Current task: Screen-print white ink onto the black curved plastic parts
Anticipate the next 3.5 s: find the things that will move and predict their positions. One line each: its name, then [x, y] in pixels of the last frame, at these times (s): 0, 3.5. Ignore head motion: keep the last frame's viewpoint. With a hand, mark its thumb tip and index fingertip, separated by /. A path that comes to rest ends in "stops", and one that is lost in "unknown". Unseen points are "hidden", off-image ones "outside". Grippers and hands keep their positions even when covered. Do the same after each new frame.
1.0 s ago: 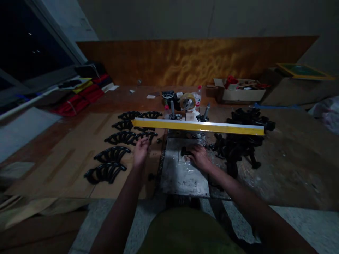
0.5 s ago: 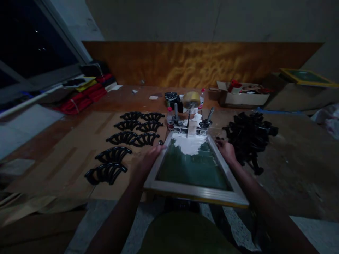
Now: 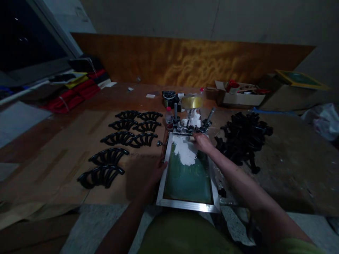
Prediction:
right hand: [195, 142]/[192, 140] [197, 138]/[193, 129]

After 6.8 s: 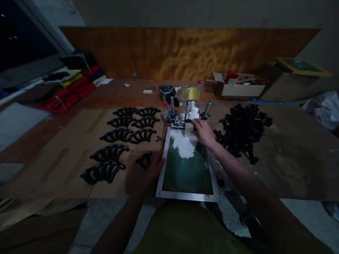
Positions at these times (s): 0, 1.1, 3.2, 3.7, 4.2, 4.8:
aluminium screen-printing frame with green mesh: [187, 163] [188, 163] [202, 127] [204, 127] [193, 159] [187, 162]
small wooden squeegee: [189, 128] [186, 149] [192, 118] [192, 118] [192, 118] [183, 150]
left hand: [164, 159]/[164, 152] [165, 158]/[165, 154] [150, 132]/[153, 138] [154, 121]/[159, 132] [158, 148]/[161, 150] [165, 159]/[165, 155]
right hand: [196, 132]/[194, 122] [193, 153]/[188, 152] [192, 148]/[191, 146] [190, 153]/[185, 153] [215, 136]/[211, 132] [193, 152]/[189, 151]

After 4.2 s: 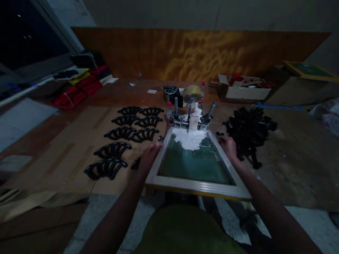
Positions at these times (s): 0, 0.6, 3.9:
small wooden squeegee: [193, 123] [185, 150] [190, 120]
left hand: [160, 148]/[163, 149] [167, 158]/[167, 154] unknown
right hand: [217, 138]/[213, 134] [194, 153]/[191, 152] [200, 132]/[198, 122]

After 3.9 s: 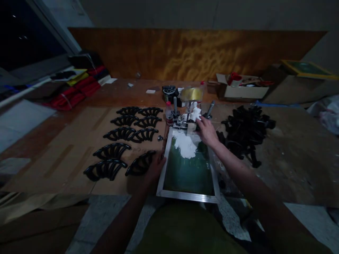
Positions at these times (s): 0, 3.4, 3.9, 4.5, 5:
nested row of black curved plastic parts: [141, 164] [145, 152] [141, 149] stops
black curved plastic part: hidden hidden hidden [231, 147] [193, 149]
right hand: [200, 131]/[198, 122] [151, 155]/[152, 153] [156, 155]/[152, 153] [232, 148]/[228, 142] [193, 153]/[190, 150]

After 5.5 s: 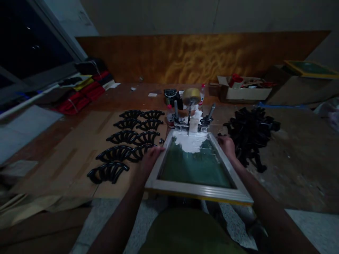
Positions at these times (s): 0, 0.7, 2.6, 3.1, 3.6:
aluminium screen-printing frame with green mesh: [194, 164] [188, 166] [203, 132] [203, 132] [190, 167]
small wooden squeegee: [194, 126] [190, 152] [192, 119] stops
black curved plastic part: hidden hidden [230, 153] [191, 153] hidden
left hand: [159, 150]/[163, 153] [168, 163]/[168, 158] unknown
right hand: [216, 137]/[214, 135] [192, 152]/[191, 152] [232, 158]/[229, 159] [197, 156]/[194, 153] unknown

